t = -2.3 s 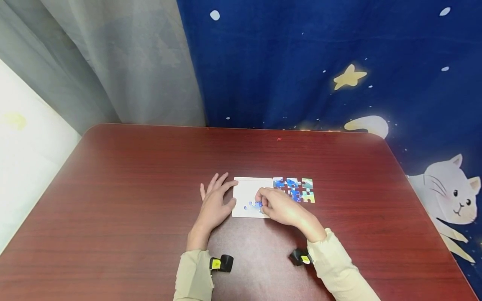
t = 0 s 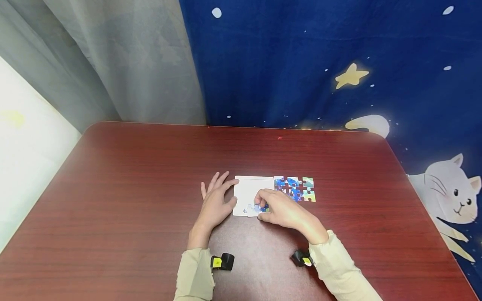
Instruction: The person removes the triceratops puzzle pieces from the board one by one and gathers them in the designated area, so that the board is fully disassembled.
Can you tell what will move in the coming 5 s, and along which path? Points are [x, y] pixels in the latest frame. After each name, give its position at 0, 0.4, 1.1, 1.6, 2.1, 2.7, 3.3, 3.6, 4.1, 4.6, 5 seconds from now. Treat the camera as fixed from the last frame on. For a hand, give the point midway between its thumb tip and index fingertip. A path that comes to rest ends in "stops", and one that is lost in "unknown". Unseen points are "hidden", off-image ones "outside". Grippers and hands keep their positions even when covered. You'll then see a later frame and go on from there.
blue jigsaw edge piece: [255, 207] [254, 208] [262, 201] [294, 200] [298, 205] stops
right hand: [254, 212] [253, 211] [262, 204] [294, 204] [298, 209] unknown

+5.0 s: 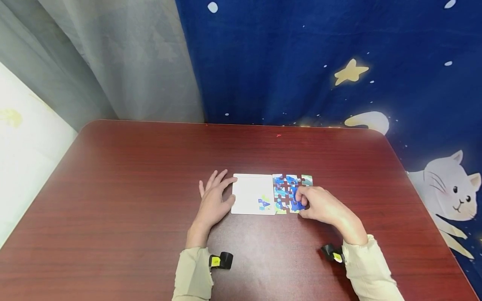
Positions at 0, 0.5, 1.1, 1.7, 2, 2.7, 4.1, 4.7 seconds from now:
right hand: [297, 209] [297, 209] [295, 208] [281, 206] [266, 202] [264, 206] stops

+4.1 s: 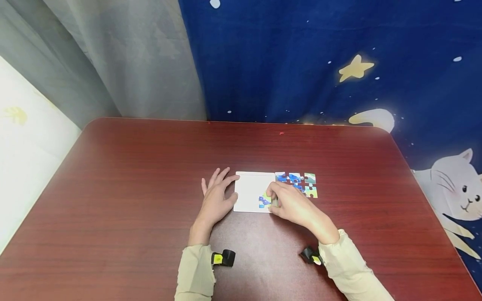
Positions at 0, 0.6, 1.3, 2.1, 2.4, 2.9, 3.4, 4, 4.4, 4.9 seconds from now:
yellow-green and blue jigsaw corner piece: [266, 201] [266, 201] [266, 201] [266, 200] [267, 200] [273, 197] [306, 193] [308, 198] [312, 202] [315, 203]
right hand: [266, 204] [266, 204] [266, 204] [266, 204] [267, 205] [274, 200] [303, 200] [309, 204] [314, 206] [317, 206]

